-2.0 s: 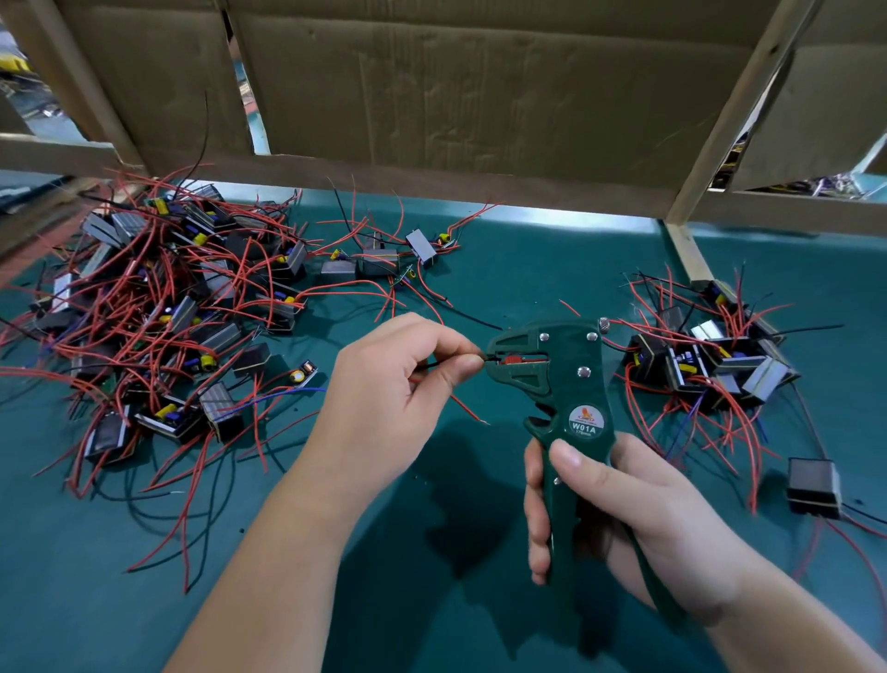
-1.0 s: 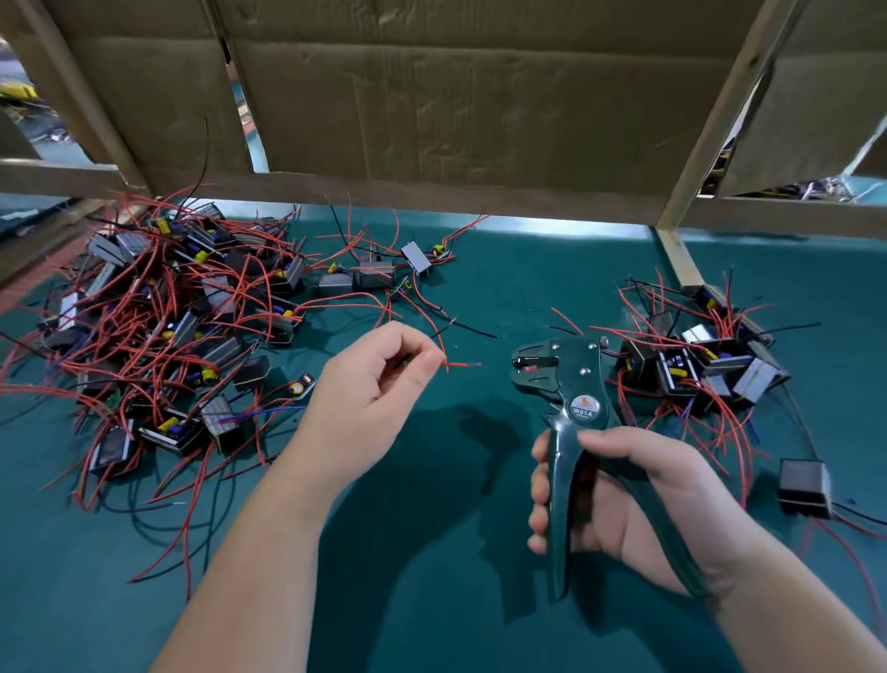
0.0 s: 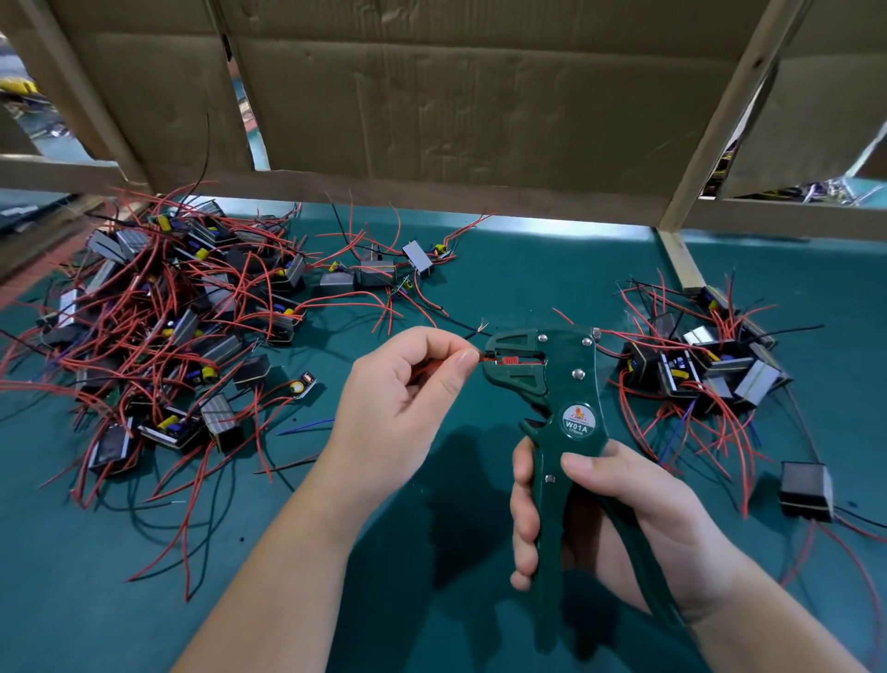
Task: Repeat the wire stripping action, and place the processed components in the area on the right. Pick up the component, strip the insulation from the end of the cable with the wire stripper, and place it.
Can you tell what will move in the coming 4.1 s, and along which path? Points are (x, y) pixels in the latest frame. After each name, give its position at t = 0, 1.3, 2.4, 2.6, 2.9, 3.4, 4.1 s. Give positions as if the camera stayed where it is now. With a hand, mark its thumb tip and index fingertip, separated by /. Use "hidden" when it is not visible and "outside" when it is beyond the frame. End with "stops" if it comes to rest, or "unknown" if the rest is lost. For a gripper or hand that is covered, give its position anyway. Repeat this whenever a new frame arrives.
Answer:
green wire stripper: (571, 440) (600, 408) (658, 385) (669, 387) (668, 394) (645, 402) (679, 396)
small black wired component: hidden hidden hidden hidden hidden (329, 257) (520, 350)
left hand: (472, 353)/(478, 365) (446, 351)/(448, 370) (312, 333)/(313, 276) (288, 303)/(318, 243) (302, 301)/(307, 281) (355, 243)/(336, 256) (511, 344)/(502, 333)
right hand: (557, 470)/(509, 476) (580, 440)/(515, 415) (621, 402)/(617, 380) (631, 406)/(618, 381) (634, 422)/(614, 356) (616, 435)/(580, 367) (670, 435)/(564, 353)

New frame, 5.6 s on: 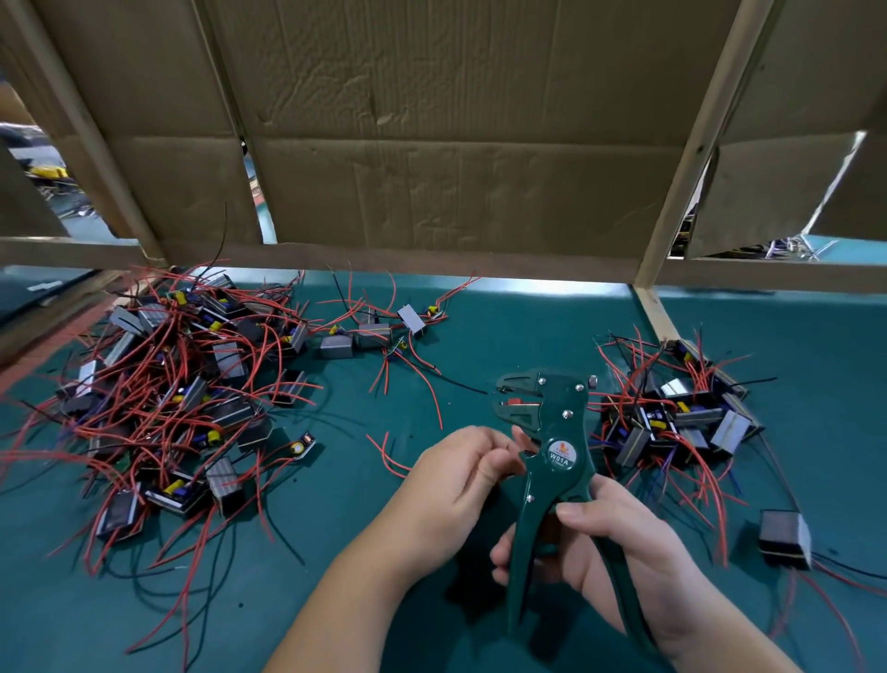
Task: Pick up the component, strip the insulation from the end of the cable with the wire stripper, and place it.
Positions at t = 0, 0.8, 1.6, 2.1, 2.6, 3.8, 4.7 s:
green wire stripper: (557, 475) (574, 469) (572, 484) (571, 495) (582, 475) (551, 496) (553, 498)
small black wired component: (464, 479) (471, 465) (418, 436) (419, 437) (434, 442) (422, 425) (426, 430)
left hand: (512, 446)/(526, 463) (489, 422)/(492, 451) (478, 409)/(480, 410) (481, 407)/(479, 417) (473, 416)/(461, 403) (461, 399)/(452, 435) (469, 404)/(474, 427)
right hand: (546, 527)/(491, 474) (568, 532)/(499, 461) unknown

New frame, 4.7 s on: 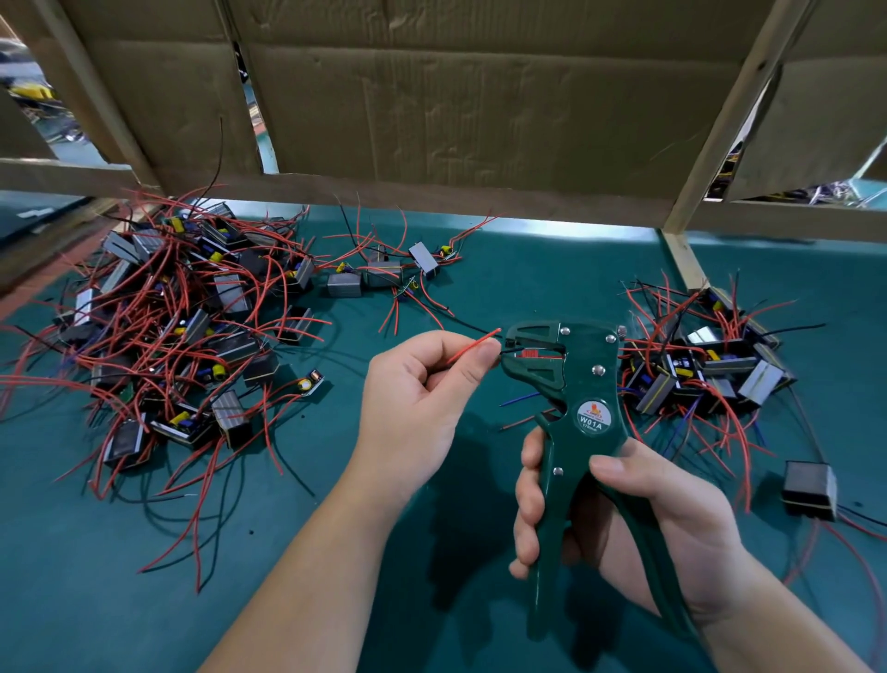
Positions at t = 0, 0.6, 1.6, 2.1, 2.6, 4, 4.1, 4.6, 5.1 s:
green wire stripper: (585, 437) (584, 444) (599, 425) (596, 419) (644, 377) (581, 416) (581, 415) (626, 383) (636, 382)
small black wired component: (442, 368) (435, 369) (442, 379) (442, 341) (552, 355) stops
small black wired component: hidden hidden hidden hidden hidden hidden hidden (388, 310) (375, 409)
left hand: (492, 339)/(496, 364) (491, 345)/(491, 373) (484, 363)/(472, 376) (447, 324)/(473, 335) (404, 314)/(486, 317) (286, 262)/(277, 302) (275, 224)/(274, 275) (343, 207)/(347, 255) (268, 313)/(292, 312)
right hand: (584, 469)/(514, 458) (571, 472)/(515, 465) (583, 408)/(556, 460) (564, 469)/(515, 421) (595, 401)/(589, 389) (591, 439)/(518, 428) (595, 454)/(513, 426) (675, 451)/(540, 379) (675, 441)/(548, 368)

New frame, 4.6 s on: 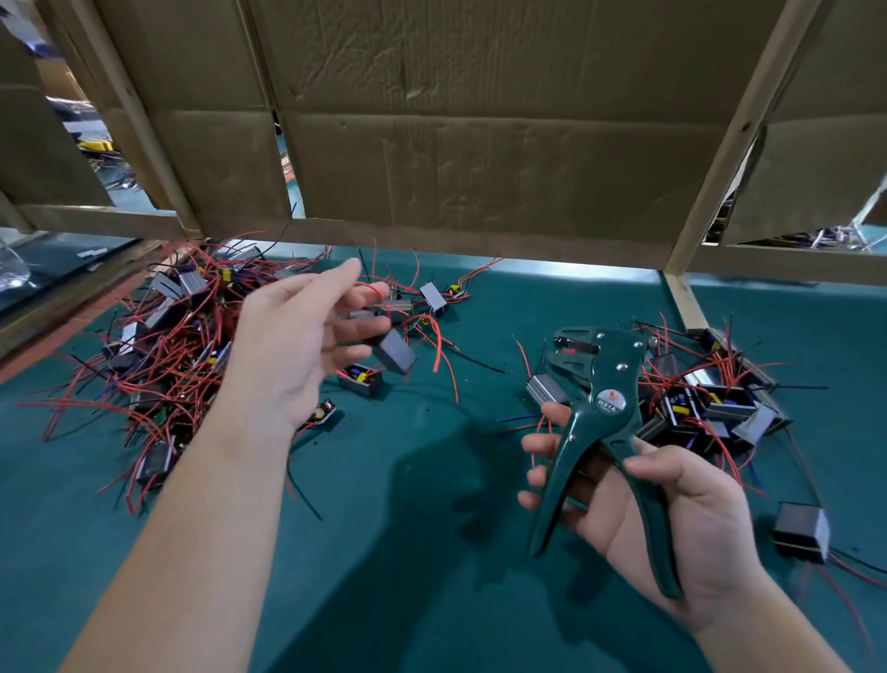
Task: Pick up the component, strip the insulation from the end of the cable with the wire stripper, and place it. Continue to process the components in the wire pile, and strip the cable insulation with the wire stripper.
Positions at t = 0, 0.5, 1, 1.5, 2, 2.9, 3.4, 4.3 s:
green wire stripper: (604, 422) (613, 421) (619, 423) (588, 443) (564, 460) (562, 473) (561, 475) (573, 455)
small black wired component: (394, 350) (380, 439) (426, 408) (442, 442) (444, 466) (424, 454) (418, 442) (421, 428)
left hand: (357, 260)/(358, 302) (288, 349)/(309, 349) (471, 381)/(459, 413) (455, 373)/(468, 398) (487, 390)/(496, 411) (472, 395)/(466, 413) (471, 398)/(466, 416) (457, 405)/(451, 422)
right hand: (642, 486)/(531, 416) (641, 476)/(537, 405) (620, 497)/(543, 392) (587, 506)/(523, 437) (567, 481)/(490, 459) (558, 520)/(513, 511) (550, 528)/(515, 515) (539, 471)/(532, 499)

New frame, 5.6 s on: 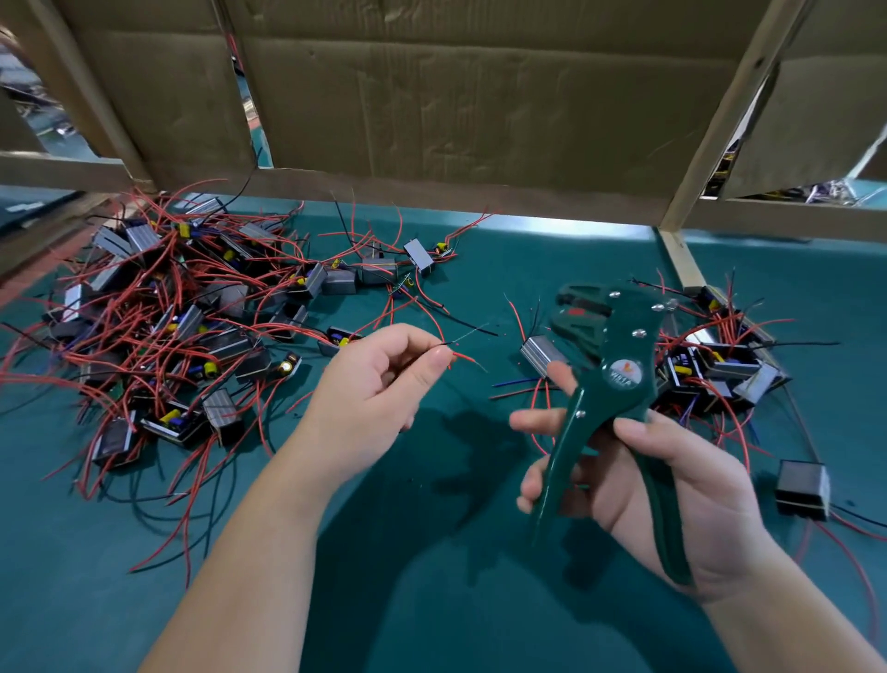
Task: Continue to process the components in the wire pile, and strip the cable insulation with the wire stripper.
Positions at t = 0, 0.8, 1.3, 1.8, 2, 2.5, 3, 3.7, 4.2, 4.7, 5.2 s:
green wire stripper: (615, 397) (566, 435) (564, 438) (557, 445) (554, 448) (586, 417) (564, 415) (662, 366) (677, 367) (640, 376) (629, 383)
small black wired component: (405, 402) (431, 416) (429, 419) (407, 392) (403, 395) (387, 376) (398, 370) hidden hidden hidden hidden
left hand: (443, 349)/(447, 361) (472, 348)/(483, 354) (465, 351)/(474, 366) (462, 362)/(461, 373) (462, 364)/(459, 374) (424, 357)/(424, 369) (432, 346)/(447, 359) (395, 306)/(447, 297) (546, 319)/(516, 312) (309, 302)/(290, 198) (379, 318)/(370, 335)
right hand: (609, 433)/(530, 375) (570, 475)/(493, 460) (550, 488)/(499, 470) (540, 497)/(495, 480) (527, 494)/(501, 488) (557, 429)/(529, 443) (568, 466)/(480, 422) (636, 405)/(606, 371) (650, 405)/(603, 356) (619, 421)/(573, 367) (612, 424)/(562, 367)

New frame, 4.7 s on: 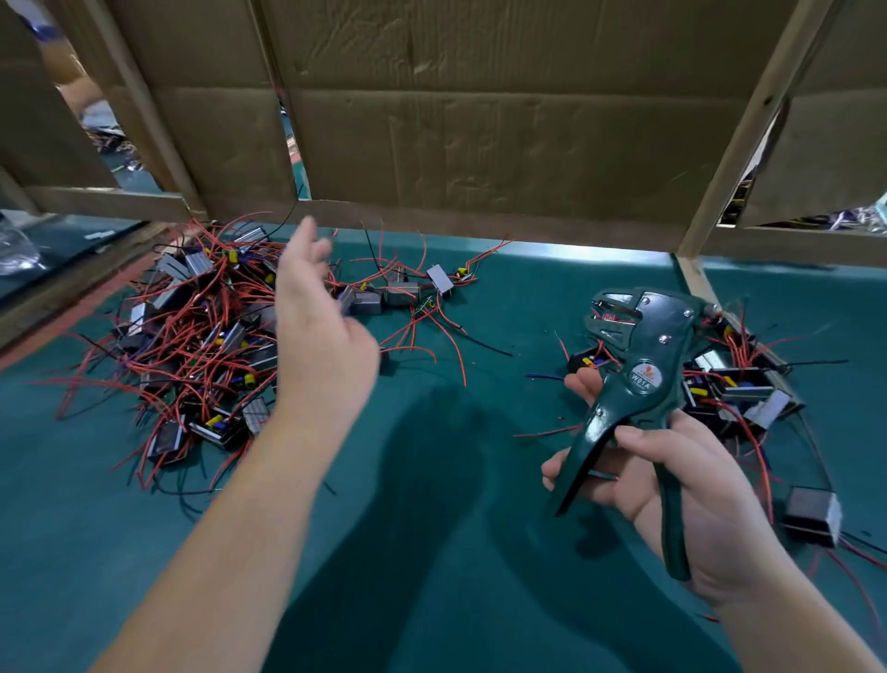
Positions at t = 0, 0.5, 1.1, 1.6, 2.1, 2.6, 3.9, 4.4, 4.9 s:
green wire stripper: (638, 397) (628, 403) (621, 405) (597, 408) (599, 407) (572, 431) (568, 440) (567, 442) (606, 420)
small black wired component: (381, 362) (373, 355) (463, 404) (447, 431) (467, 443) (450, 423) (436, 413) (434, 412) (411, 392)
left hand: (337, 323)/(324, 232) (399, 338)/(391, 353) (463, 348)/(477, 340) (479, 375)/(491, 394) (488, 374)/(499, 394) (476, 361)/(488, 378) (480, 360)/(480, 381) (482, 360)/(478, 380) (435, 357)/(432, 350)
right hand: (616, 438)/(576, 387) (610, 442)/(567, 387) (604, 441)/(559, 388) (611, 433)/(517, 398) (604, 450)/(516, 395) (574, 464)/(497, 451) (559, 484)/(514, 472) (542, 487)/(517, 479) (588, 426)/(559, 452)

